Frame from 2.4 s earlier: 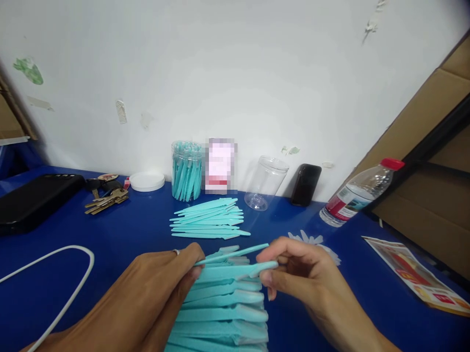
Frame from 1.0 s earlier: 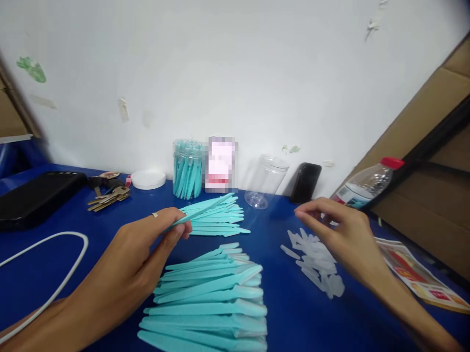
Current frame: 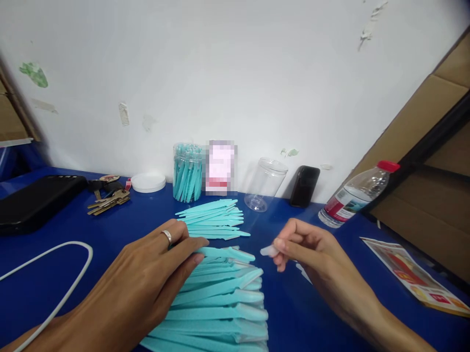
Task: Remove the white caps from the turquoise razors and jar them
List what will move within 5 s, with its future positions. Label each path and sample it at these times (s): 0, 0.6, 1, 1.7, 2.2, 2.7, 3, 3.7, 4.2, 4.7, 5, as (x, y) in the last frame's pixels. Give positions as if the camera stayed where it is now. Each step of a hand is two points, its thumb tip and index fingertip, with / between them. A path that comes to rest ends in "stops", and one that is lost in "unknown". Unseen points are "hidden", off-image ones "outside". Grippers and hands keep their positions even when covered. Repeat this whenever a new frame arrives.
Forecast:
turquoise razor: (214, 252) (215, 250) (222, 260) (223, 265) (214, 290) (214, 290) (214, 290) (214, 290) hidden hidden hidden
translucent white razor cap: (269, 251) (262, 255) (253, 265) (251, 264) (252, 277) (252, 277) (252, 277) (252, 277) hidden hidden hidden
left hand: (196, 253)/(208, 250) (196, 251)/(207, 248) (199, 260)/(212, 254) (201, 261)/(220, 263) (176, 218)/(191, 219) (183, 229)/(196, 230) (188, 236)/(198, 233) (187, 241)/(193, 240) (184, 235)/(179, 244) (183, 237)/(178, 246) (184, 231)/(178, 240)
right hand: (270, 242)/(278, 250) (264, 257)/(275, 265) (256, 268)/(268, 274) (251, 266)/(263, 272) (255, 282)/(271, 305) (257, 288)/(267, 310) (267, 265)/(283, 297) (293, 253)/(291, 258) (290, 251)/(289, 257) stops

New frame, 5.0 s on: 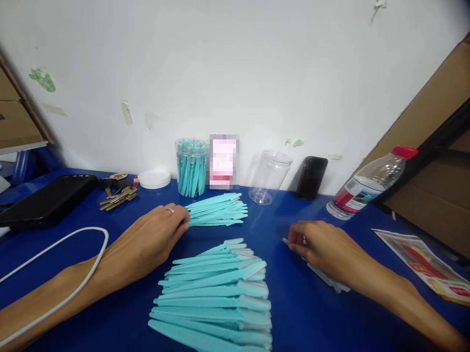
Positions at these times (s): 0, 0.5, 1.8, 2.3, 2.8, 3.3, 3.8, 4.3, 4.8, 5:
turquoise razor: (211, 222) (217, 205) (221, 207) (221, 207) (226, 211) (221, 211) (220, 211) (228, 218) (230, 223) (230, 223)
turquoise razor: (211, 219) (216, 202) (219, 202) (220, 204) (224, 208) (219, 208) (219, 208) (227, 216) (228, 220) (228, 220)
translucent white razor cap: (286, 242) (285, 226) (277, 223) (276, 223) (276, 222) (277, 223) (277, 223) (298, 217) (287, 231) (288, 232)
left hand: (188, 224)/(184, 233) (205, 221)/(192, 237) (194, 222)/(184, 245) (195, 222)/(186, 242) (193, 227)/(186, 243) (194, 222)/(185, 241) (195, 223)/(184, 242) (198, 226)/(186, 247) (200, 232)/(188, 252) (201, 232)/(188, 252)
right hand: (295, 242)/(295, 249) (289, 228)/(287, 234) (278, 226)/(280, 232) (279, 226)/(279, 232) (277, 225)/(279, 232) (278, 225)/(280, 232) (278, 225)/(280, 232) (294, 217)/(292, 220) (284, 234)/(286, 238) (284, 234)/(286, 241)

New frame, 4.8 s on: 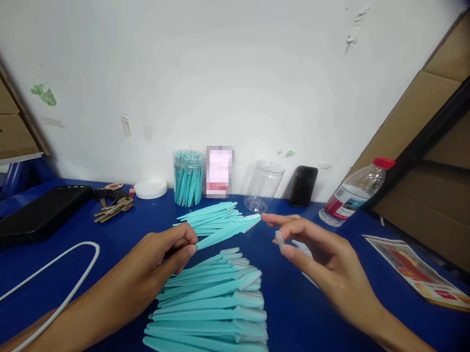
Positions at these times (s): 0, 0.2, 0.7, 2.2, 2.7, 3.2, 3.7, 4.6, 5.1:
turquoise razor: (226, 233) (227, 233) (227, 234) (226, 236) (225, 234) (227, 244) (230, 250) (236, 255) (235, 253)
turquoise razor: (225, 230) (225, 230) (226, 232) (224, 234) (225, 231) (226, 232) (229, 237) (234, 243) (233, 237)
translucent white razor cap: (281, 240) (281, 241) (279, 240) (272, 245) (280, 228) (272, 234) (268, 238) (270, 247) (267, 247)
left hand: (197, 242)/(185, 263) (198, 243)/(185, 263) (198, 243)/(186, 264) (199, 245)/(188, 266) (200, 245)/(185, 266) (197, 245)/(185, 269) (201, 248)/(190, 272) (202, 257)/(193, 280) (199, 256)/(194, 275)
right hand: (277, 243)/(279, 247) (278, 243)/(280, 249) (275, 245)/(278, 247) (273, 248)/(277, 252) (276, 225)/(272, 225) (271, 231)/(265, 235) (267, 236)/(260, 237) (261, 257)/(272, 248) (263, 246)/(262, 249)

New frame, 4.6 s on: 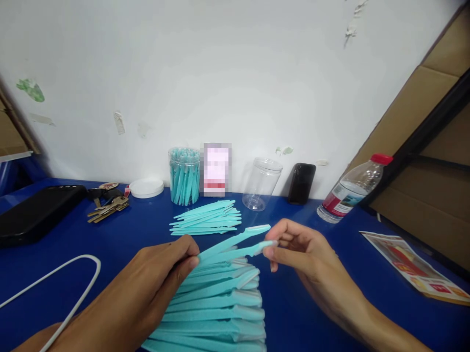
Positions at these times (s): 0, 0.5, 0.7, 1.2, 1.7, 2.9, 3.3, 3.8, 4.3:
turquoise razor: (234, 254) (232, 252) (226, 252) (210, 265) (206, 284) (210, 278) stops
turquoise razor: (231, 242) (230, 236) (227, 233) (208, 205) (210, 209) (213, 217) (219, 225) (225, 236) (227, 239)
translucent white razor cap: (267, 245) (265, 245) (256, 247) (248, 257) (243, 270) hidden hidden hidden hidden
translucent white razor cap: hidden hidden hidden hidden hidden (297, 239) (294, 236) (277, 229) (272, 230)
left hand: (199, 256)/(190, 280) (195, 256)/(190, 276) (192, 251)/(186, 274) (177, 225)/(179, 243) (181, 229)/(181, 246) (189, 238)/(182, 251) (189, 243)/(183, 257) (189, 250)/(186, 262) (190, 252)/(188, 265)
right hand: (259, 256)/(269, 246) (260, 244)/(260, 247) (258, 247)/(266, 253) (254, 251)/(262, 263) (243, 268)/(256, 277) (303, 242)/(298, 241) (299, 236)/(299, 240) (271, 233)/(272, 236) (271, 229)/(264, 235)

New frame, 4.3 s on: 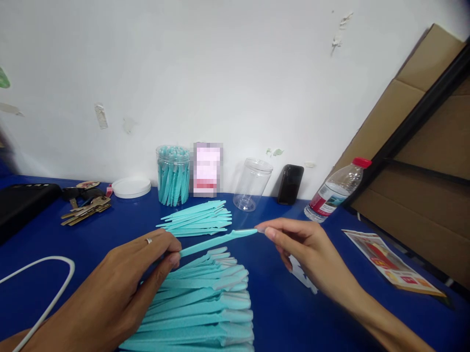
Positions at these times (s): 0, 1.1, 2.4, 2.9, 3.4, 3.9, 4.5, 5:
turquoise razor: (217, 242) (225, 261) (198, 284) (198, 284) hidden hidden hidden hidden
translucent white razor cap: (261, 231) (260, 253) (234, 271) (234, 271) hidden hidden hidden hidden
bunch of capped turquoise razors: (197, 307) (197, 307) (197, 307) (197, 307) (197, 307) (197, 307) (192, 306) (207, 306)
left hand: (177, 256)/(174, 269) (181, 273)/(183, 283) (178, 249)/(184, 257) (179, 254)/(187, 231) outside/(202, 253) outside/(193, 265) outside/(194, 270) (152, 334)/(208, 263)
right hand: (260, 230)/(254, 236) (249, 258)/(251, 252) (250, 233)/(246, 238) (282, 209)/(276, 214) (282, 213)/(272, 215) (281, 213)/(271, 211) outside/(199, 279) outside/(208, 253)

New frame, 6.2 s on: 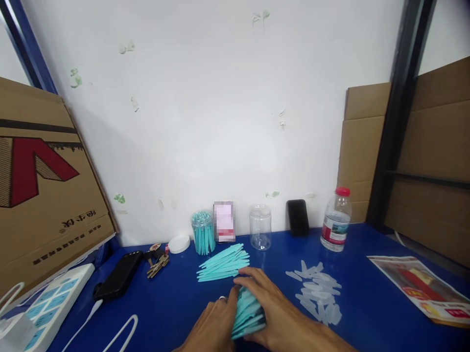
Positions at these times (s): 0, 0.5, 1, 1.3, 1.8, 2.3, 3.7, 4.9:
bunch of capped turquoise razors: (246, 313) (215, 276) (249, 226) (259, 176) (258, 191) (258, 214) (260, 230) (260, 230)
pile of uncapped turquoise razors: (224, 263) (224, 263) (224, 263) (224, 263) (224, 263) (224, 263) (228, 259) (227, 282)
pile of translucent white caps: (317, 291) (317, 291) (317, 291) (317, 291) (317, 291) (317, 291) (317, 291) (297, 310)
left hand: outside/(238, 293) (225, 291)/(227, 279) (257, 213)/(255, 205) (267, 168)/(264, 164) (265, 186)/(263, 181) (264, 201)/(261, 196) (227, 273)/(233, 254) (218, 299)/(224, 296)
right hand: (251, 350)/(231, 284) (257, 224)/(273, 211) (233, 225)/(250, 197) (251, 164)/(254, 162) (250, 182)/(253, 178) (250, 197)/(253, 193) (302, 233)/(307, 232) (266, 279)/(279, 291)

